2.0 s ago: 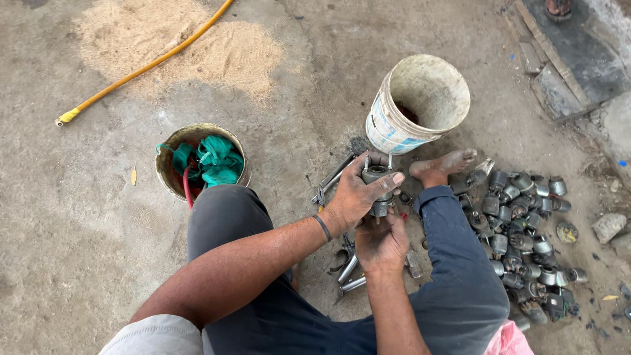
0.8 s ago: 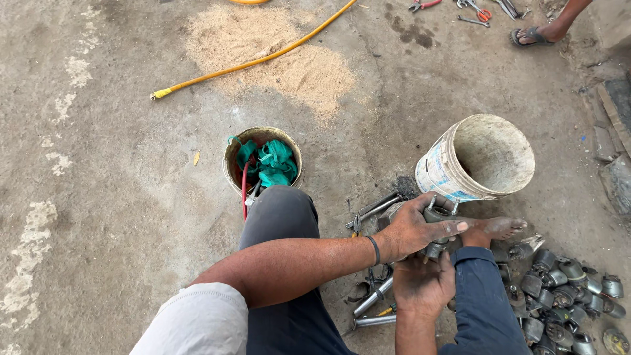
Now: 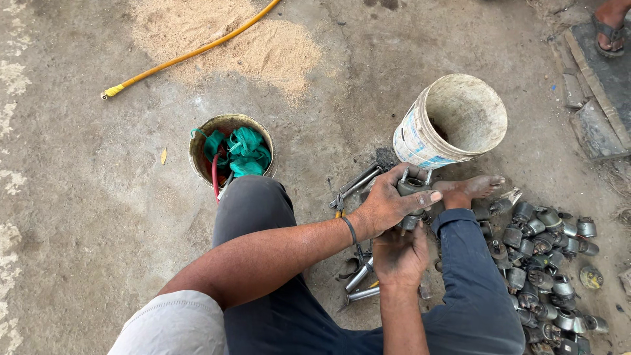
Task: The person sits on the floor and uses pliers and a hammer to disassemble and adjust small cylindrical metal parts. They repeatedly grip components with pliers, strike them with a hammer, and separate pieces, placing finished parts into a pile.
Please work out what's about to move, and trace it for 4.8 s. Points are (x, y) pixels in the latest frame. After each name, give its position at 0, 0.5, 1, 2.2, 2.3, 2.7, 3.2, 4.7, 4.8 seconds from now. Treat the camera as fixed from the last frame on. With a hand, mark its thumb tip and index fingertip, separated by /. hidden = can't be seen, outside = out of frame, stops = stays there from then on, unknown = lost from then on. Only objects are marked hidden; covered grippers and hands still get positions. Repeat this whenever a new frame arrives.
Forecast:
cylindrical metal part with two studs: (412, 197) (412, 197) (410, 194) (398, 201) stops
left hand: (435, 197)/(427, 181) (435, 196)/(427, 179) (433, 192)/(425, 176) (423, 193)/(415, 183) (421, 193)/(415, 182) (420, 194)/(413, 182) (419, 193)/(412, 182) (424, 199)/(415, 185) (423, 197)/(414, 184)
right hand: (421, 225)/(410, 212) (418, 226)/(409, 217) (417, 225)/(408, 213) (411, 228)/(404, 214) stops

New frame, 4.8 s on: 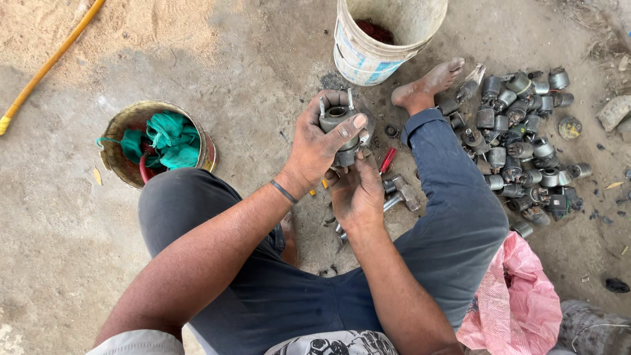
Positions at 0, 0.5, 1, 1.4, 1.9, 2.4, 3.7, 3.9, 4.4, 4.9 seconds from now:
cylindrical metal part with two studs: (340, 131) (341, 132) (341, 133) (342, 133) (341, 133) (342, 134) (361, 134) (357, 132) (358, 133) (352, 130)
left hand: (360, 119)/(350, 108) (361, 122)/(351, 108) (361, 124)/(353, 110) (362, 125)/(353, 110) (363, 125)/(353, 110) (363, 124)/(353, 111) (367, 139)/(359, 122) (363, 134)/(356, 119) (363, 139)/(354, 117) (361, 139)/(351, 112)
right hand: (362, 157)/(354, 146) (365, 155)/(353, 146) (365, 159)/(356, 145) (366, 158)/(353, 145) (367, 158)/(354, 145) (362, 160)/(355, 145) (387, 152)/(391, 144) (381, 150)/(387, 142) (385, 155)/(388, 144) (375, 150)/(380, 146)

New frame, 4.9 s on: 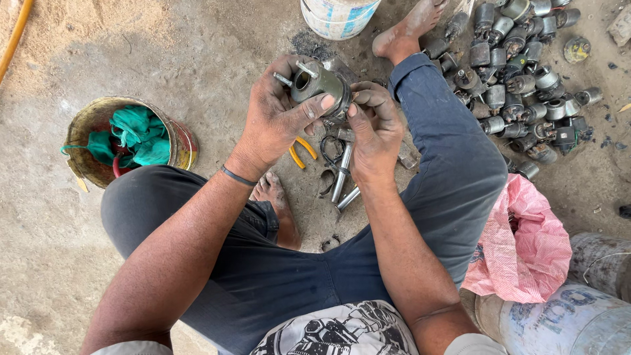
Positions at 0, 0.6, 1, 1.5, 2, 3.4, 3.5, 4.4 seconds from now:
cylindrical metal part with two studs: (318, 91) (319, 92) (319, 94) (321, 95) (321, 93) (334, 75) stops
left hand: (327, 100)/(313, 70) (326, 98)/(315, 76) (327, 99)/(316, 76) (326, 99)/(316, 75) (328, 97)/(318, 75) (341, 79)/(328, 51) (343, 79)/(325, 48) (341, 73)/(328, 56)
right hand: (348, 109)/(354, 103) (352, 110)/(358, 102) (353, 110)/(360, 102) (356, 111)/(357, 99) (363, 106)/(358, 100) (372, 90)/(363, 79) (364, 93)/(362, 82) (367, 90)/(354, 74)

